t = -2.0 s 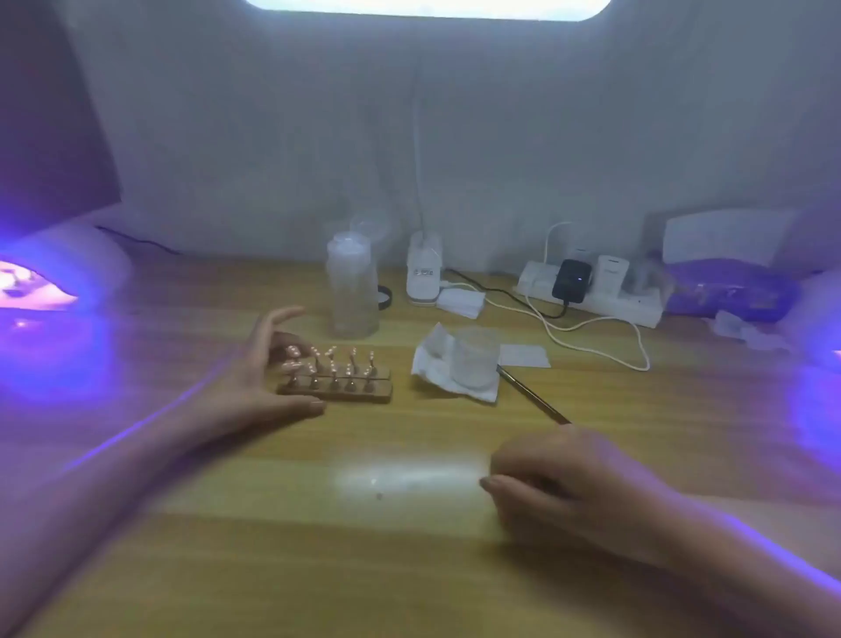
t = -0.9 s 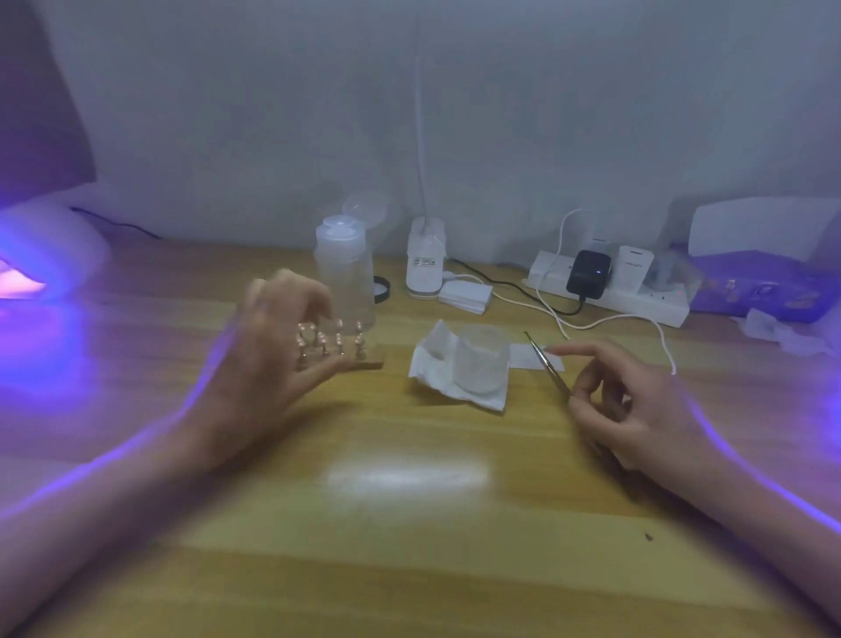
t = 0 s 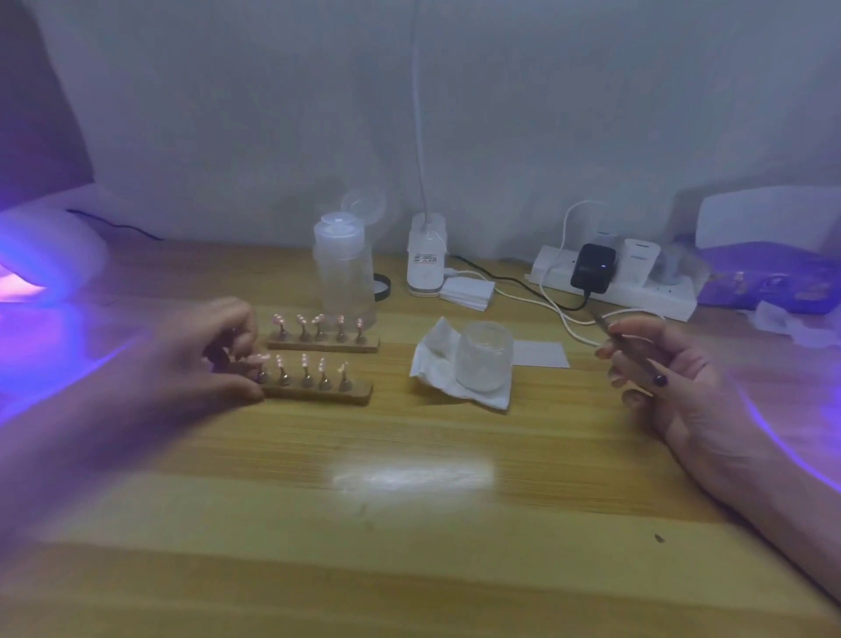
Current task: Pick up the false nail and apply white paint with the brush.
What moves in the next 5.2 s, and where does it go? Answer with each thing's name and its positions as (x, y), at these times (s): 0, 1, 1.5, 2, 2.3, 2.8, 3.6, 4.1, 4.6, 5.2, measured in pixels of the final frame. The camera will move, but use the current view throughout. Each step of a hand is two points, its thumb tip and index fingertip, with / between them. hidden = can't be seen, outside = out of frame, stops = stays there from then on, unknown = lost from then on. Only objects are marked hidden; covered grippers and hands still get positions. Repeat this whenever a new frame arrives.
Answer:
thin brown nail brush: (631, 353) (634, 345) (594, 314) (546, 309) (545, 311) (575, 316) (558, 317) (564, 313) stops
wooden nail display block: (313, 391) (499, 471) stops
pink dotted false nail on peg: (260, 368) (444, 443) (443, 389) (455, 311) (468, 303) (459, 318) (468, 333) stops
pink dotted false nail on peg: (282, 371) (470, 451) stops
left hand: (273, 398)/(236, 357) (457, 459)/(457, 391) (461, 390)/(450, 346) (455, 314)/(440, 277) (467, 309)/(448, 269) (461, 320)/(436, 264) (459, 335)/(447, 273) (460, 336)/(453, 281) (459, 337)/(451, 283) (456, 339)/(447, 290)
right hand: (610, 366)/(609, 331) (653, 322)/(664, 334) (610, 294)/(612, 306) (542, 290)/(552, 309) (547, 289)/(556, 309) (599, 295)/(597, 311) (585, 294)/(584, 312) (590, 294)/(591, 312) (587, 296)/(587, 313) (589, 296)/(594, 314)

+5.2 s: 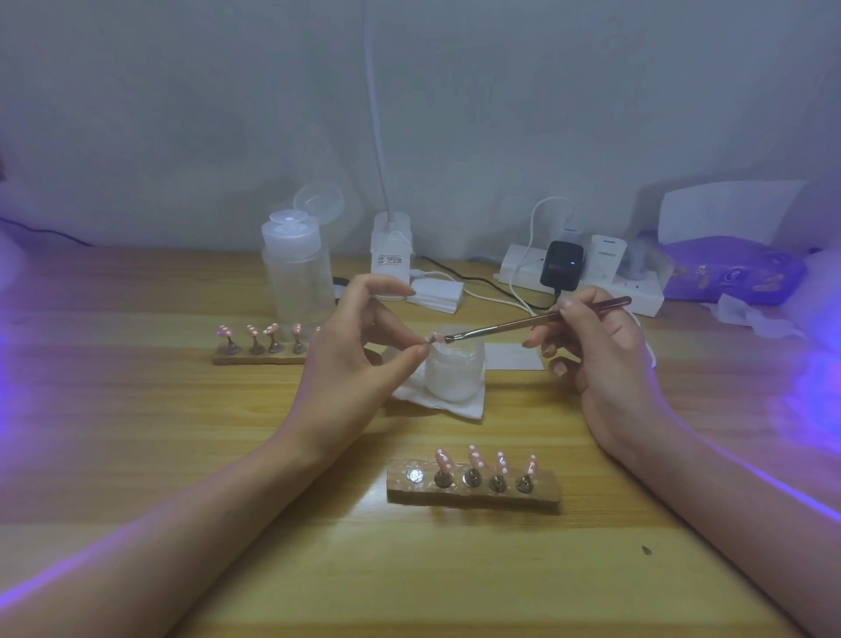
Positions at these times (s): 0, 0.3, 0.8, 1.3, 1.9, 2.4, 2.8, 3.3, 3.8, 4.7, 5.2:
thin brown nail brush: (539, 320) (539, 320) (533, 317) (539, 315) (539, 318) (549, 317) (557, 318) (554, 321) (554, 318) (531, 312) (529, 313)
pink dotted false nail on peg: (435, 339) (435, 340) (434, 339) (434, 338) (434, 339) (434, 335) (408, 311) (420, 327) (424, 330) (434, 337) (435, 341)
left hand: (424, 345)/(412, 292) (426, 345)/(412, 296) (422, 345)/(414, 300) (424, 345)/(415, 300) (424, 344)/(415, 302) (428, 340)/(416, 302) (409, 326)/(409, 310) (433, 330)/(417, 306) (433, 328)/(422, 331) (431, 339)/(424, 341) (427, 343)/(418, 342)
right hand: (561, 294)/(567, 312) (562, 295)/(568, 313) (559, 292)/(564, 311) (565, 291)/(571, 312) (564, 293)/(571, 311) (575, 292)/(584, 312) (578, 294)/(588, 316) (577, 294)/(583, 316) (577, 292)/(585, 315) (557, 283)/(565, 306) (556, 287)/(559, 307)

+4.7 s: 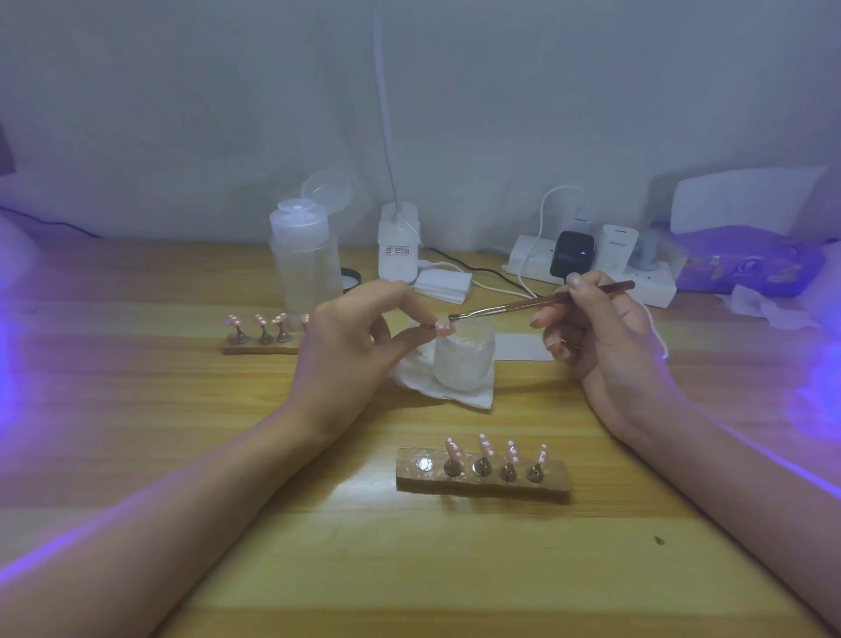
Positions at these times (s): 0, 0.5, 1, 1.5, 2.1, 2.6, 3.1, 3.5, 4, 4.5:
thin brown nail brush: (541, 301) (539, 302) (544, 306) (539, 302) (545, 300) (547, 310) (556, 307) (604, 292) (612, 306) (546, 306)
right hand: (568, 272)/(577, 295) (567, 276)/(570, 296) (568, 277)/(573, 299) (568, 273)/(572, 296) (572, 273)/(580, 296) (569, 283)/(579, 302) (579, 282)/(591, 297) (622, 267)/(638, 282) (626, 288)/(632, 292) (575, 274)/(580, 298)

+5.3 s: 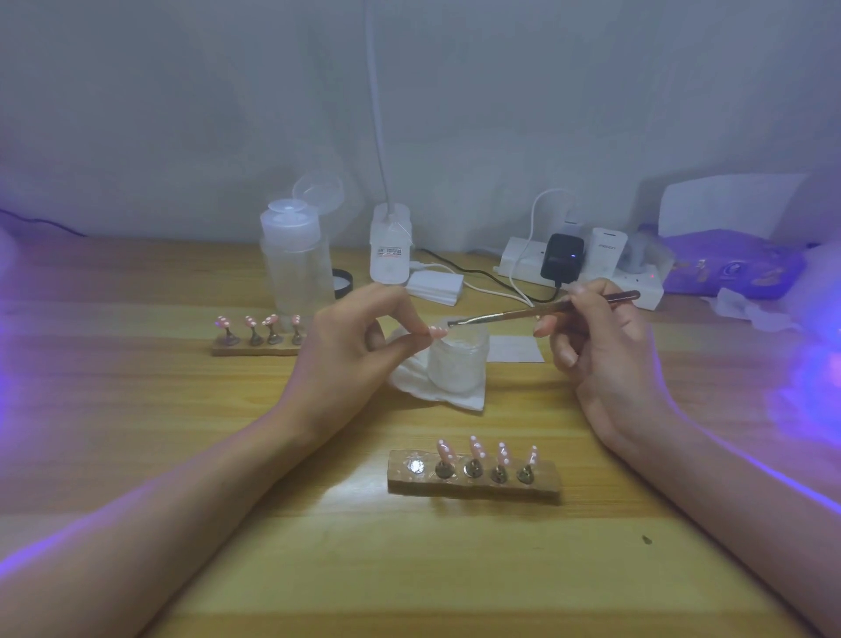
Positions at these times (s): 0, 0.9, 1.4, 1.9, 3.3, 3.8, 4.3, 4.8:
thin brown nail brush: (544, 309) (552, 308) (557, 312) (557, 312) (556, 313) (552, 314) (554, 313) (563, 299)
wooden nail display block: (474, 476) (474, 476) (474, 476) (474, 476) (449, 478) stops
pink dotted false nail on peg: (438, 333) (428, 310) (416, 454) (419, 449) (394, 457) stops
pink dotted false nail on peg: (444, 459) (444, 459) (444, 459) (444, 459) (444, 459) (418, 463) (424, 462) (430, 287)
left hand: (439, 337)/(418, 344) (427, 317)/(415, 323) (431, 478)/(417, 456) (427, 461)/(426, 448) (400, 495)/(389, 462) (421, 473)/(421, 466) (426, 439)/(421, 445) (428, 300)/(418, 300)
right hand: (570, 281)/(584, 307) (579, 280)/(592, 304) (581, 283)/(591, 309) (581, 283)/(588, 307) (578, 284)/(584, 308) (575, 285)/(582, 310) (578, 283)/(580, 308) (591, 269)/(598, 291)

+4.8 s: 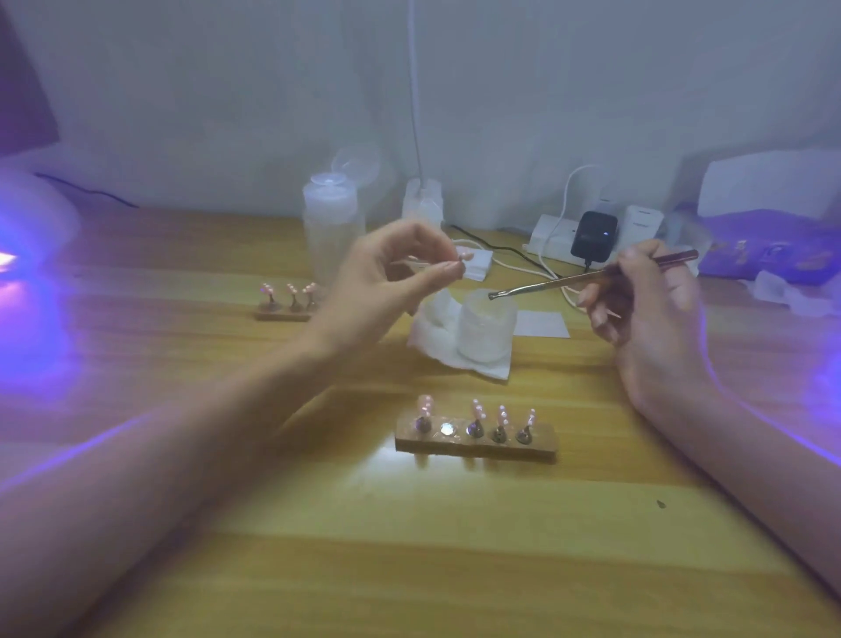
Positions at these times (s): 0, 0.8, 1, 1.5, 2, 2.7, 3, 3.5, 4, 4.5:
thin brown nail brush: (593, 275) (546, 270) (568, 270) (573, 282) (557, 284) (567, 283) (565, 283) (562, 285) (560, 284) (566, 281)
pink dotted false nail on peg: (464, 258) (456, 291) (455, 289) (465, 298) stops
left hand: (460, 271)/(451, 271) (458, 297)/(449, 300) (454, 298)/(453, 291) (458, 304)/(446, 309) (458, 307)/(446, 314) (459, 311)/(453, 312) (458, 310)/(453, 313) (458, 310)/(449, 313) stops
right hand: (623, 245)/(628, 267) (545, 240)/(557, 266) (593, 235)/(598, 257) (602, 255)/(598, 275) (588, 254)/(589, 276) (594, 257)/(595, 276) (593, 257)/(596, 279) (589, 256)/(593, 278) (591, 253)/(593, 279) (596, 254)/(597, 277)

